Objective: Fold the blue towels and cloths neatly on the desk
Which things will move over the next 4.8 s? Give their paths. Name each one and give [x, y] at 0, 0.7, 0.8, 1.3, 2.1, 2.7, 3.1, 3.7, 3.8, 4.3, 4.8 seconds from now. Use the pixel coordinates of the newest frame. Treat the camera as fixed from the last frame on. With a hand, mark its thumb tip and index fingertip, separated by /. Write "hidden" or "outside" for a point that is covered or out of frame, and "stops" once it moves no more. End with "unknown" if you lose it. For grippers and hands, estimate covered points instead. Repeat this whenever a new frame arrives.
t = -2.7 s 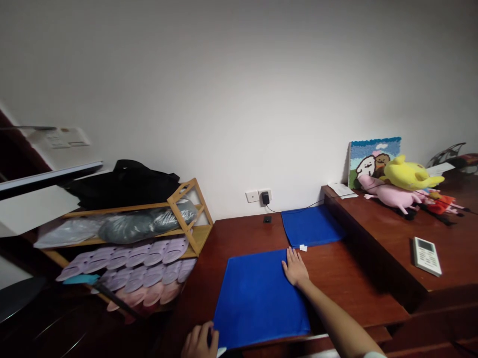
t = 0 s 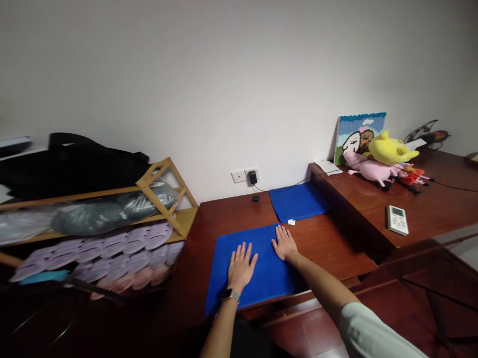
left hand: [256, 255]/[250, 244] [233, 270]/[225, 257] [233, 269]/[224, 256] [251, 264]/[245, 251] [227, 285]/[217, 270] [245, 264]/[240, 251] [247, 254]/[241, 243] [227, 261]/[219, 250] [227, 261]/[219, 250] [227, 259]/[219, 248] [257, 237]/[252, 229]
right hand: [273, 238]/[278, 227] [276, 260]/[281, 245] [276, 259]/[281, 244] [279, 271]/[284, 253] [277, 264]/[282, 248] [272, 248]/[277, 236] [273, 249]/[277, 236] [269, 234]/[273, 224] stops

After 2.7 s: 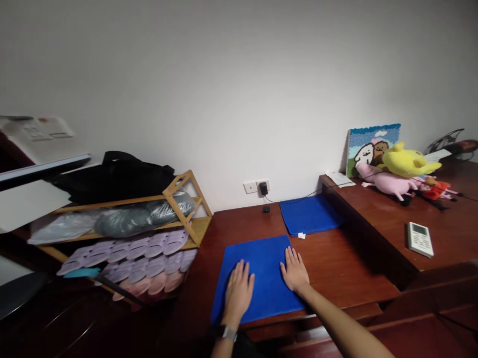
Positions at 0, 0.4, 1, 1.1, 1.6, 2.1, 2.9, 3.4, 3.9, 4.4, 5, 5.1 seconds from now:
left hand: [254, 276]/[249, 263] [256, 266]/[250, 254] [236, 271]/[229, 259] [236, 271]/[229, 259] [236, 270]/[229, 258] [266, 249]/[261, 240] [271, 252]/[266, 242] [239, 269]/[230, 258] [239, 269]/[229, 258] [273, 273]/[272, 259] [236, 285]/[228, 271] [236, 285]/[228, 270]
right hand: [281, 262]/[287, 249] [282, 263]/[287, 250] [278, 246]/[282, 236] [278, 246]/[282, 236] [278, 247]/[283, 236] [279, 247]/[283, 237] [279, 246]/[284, 236] [279, 247]/[284, 236] [282, 264]/[287, 251] [282, 266]/[286, 252] [283, 280]/[287, 264] [283, 285]/[287, 268]

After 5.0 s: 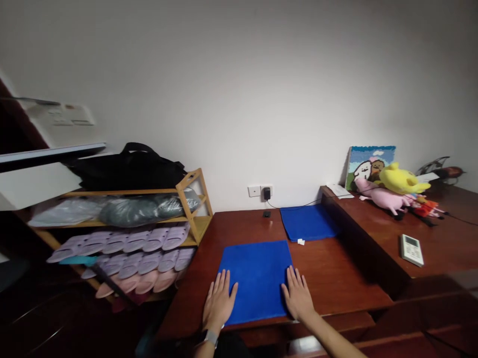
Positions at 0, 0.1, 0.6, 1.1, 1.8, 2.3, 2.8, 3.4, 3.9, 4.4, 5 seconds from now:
left hand: [236, 283]/[228, 270] [235, 284]/[228, 269] [248, 284]/[245, 269] [237, 299]/[232, 281] [227, 299]/[221, 282] [259, 290]/[256, 273] [230, 295]/[222, 279] [255, 278]/[251, 262] [240, 275]/[233, 262] [234, 276]/[226, 264] [250, 259]/[246, 249]
right hand: [282, 281]/[286, 267] [283, 286]/[286, 270] [279, 285]/[284, 269] [279, 290]/[284, 273] [279, 292]/[284, 274] [279, 292]/[284, 274] [278, 275]/[283, 261] [276, 270]/[281, 257] [277, 271]/[281, 258] [275, 253]/[279, 243] [275, 250]/[278, 241]

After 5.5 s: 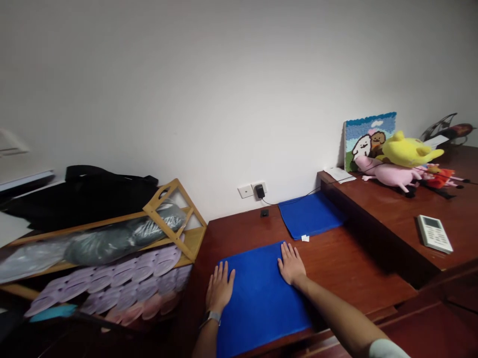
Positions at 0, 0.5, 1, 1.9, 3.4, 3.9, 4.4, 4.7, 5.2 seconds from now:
blue towel: [258, 296] [256, 296] [254, 286] [236, 303] [236, 303] [236, 303] [234, 320] [232, 344] outside
blue towel: [311, 216] [311, 216] [311, 216] [305, 217] [313, 247] [320, 253] stops
left hand: [237, 270]/[229, 260] [232, 273]/[223, 263] [265, 253]/[260, 243] [220, 293]/[220, 276] [211, 296]/[211, 285] unknown
right hand: [277, 257]/[281, 244] [275, 253]/[279, 241] [275, 252]/[279, 239] [288, 244]/[292, 233] [306, 286]/[299, 271] [279, 350]/[266, 338] unknown

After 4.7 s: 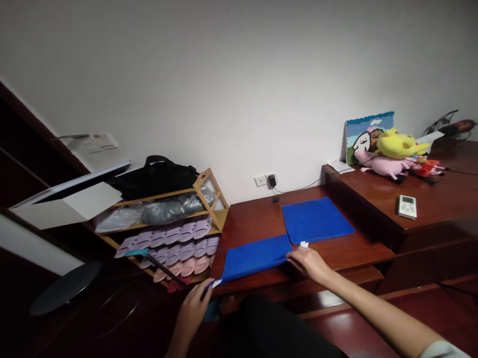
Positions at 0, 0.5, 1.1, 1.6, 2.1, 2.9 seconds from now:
blue towel: [255, 258] [319, 270] [310, 194] [313, 216] [313, 218] [315, 227]
left hand: [210, 288]/[216, 281] [254, 245]/[253, 248] [288, 212]/[289, 212] [292, 239]/[294, 239] [293, 246]/[298, 238] [321, 274]/[316, 254]
right hand: [290, 259]/[287, 259] [347, 215]/[340, 215] [346, 197]/[341, 195] [347, 229]/[343, 228] [346, 225]/[347, 218] [318, 249]/[325, 241]

